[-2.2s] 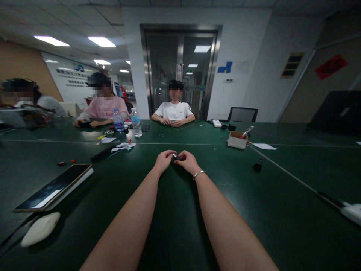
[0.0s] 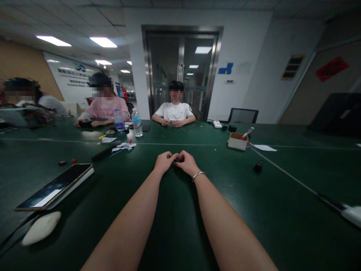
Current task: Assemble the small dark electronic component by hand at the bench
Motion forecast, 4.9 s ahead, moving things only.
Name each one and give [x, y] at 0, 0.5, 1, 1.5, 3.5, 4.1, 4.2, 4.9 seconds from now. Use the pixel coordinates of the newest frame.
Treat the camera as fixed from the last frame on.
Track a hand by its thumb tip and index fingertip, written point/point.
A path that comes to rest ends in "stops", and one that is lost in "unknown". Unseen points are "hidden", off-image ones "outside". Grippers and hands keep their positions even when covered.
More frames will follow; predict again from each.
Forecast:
small dark electronic component: [178, 160] [177, 159] [178, 160] [178, 160] [110, 163] stops
small dark electronic component: [258, 167] [258, 167] [258, 167] [258, 167] [245, 162] [181, 160] stops
left hand: [177, 154]/[173, 160] [174, 156]/[176, 151] [176, 155]/[174, 158] [175, 153]/[171, 162] [112, 156]/[106, 157] [117, 161]/[104, 160] [125, 148]/[110, 142] [177, 159]/[177, 157]
right hand: [175, 163]/[179, 160] [175, 163]/[179, 159] [175, 163]/[179, 160] [175, 163]/[179, 160] [241, 163]/[241, 161] [181, 158]/[180, 157] [177, 160]/[178, 159] [180, 162]/[179, 157]

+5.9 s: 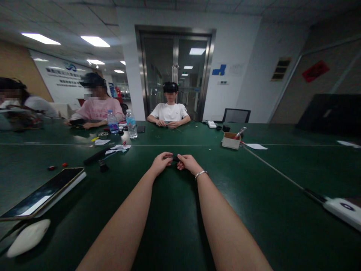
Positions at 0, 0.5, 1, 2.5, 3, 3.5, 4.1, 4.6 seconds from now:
right hand: [177, 155]/[178, 162] [177, 156]/[177, 161] [177, 156]/[177, 161] [177, 155]/[178, 161] [178, 153]/[177, 159] [175, 158]/[177, 149] [176, 157]/[177, 152] [177, 155]/[177, 152]

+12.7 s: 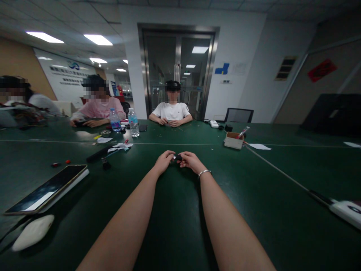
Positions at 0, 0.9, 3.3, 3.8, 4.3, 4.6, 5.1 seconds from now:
smartphone with gold edge: [49, 189] [49, 189] hidden [26, 202] [33, 197] stops

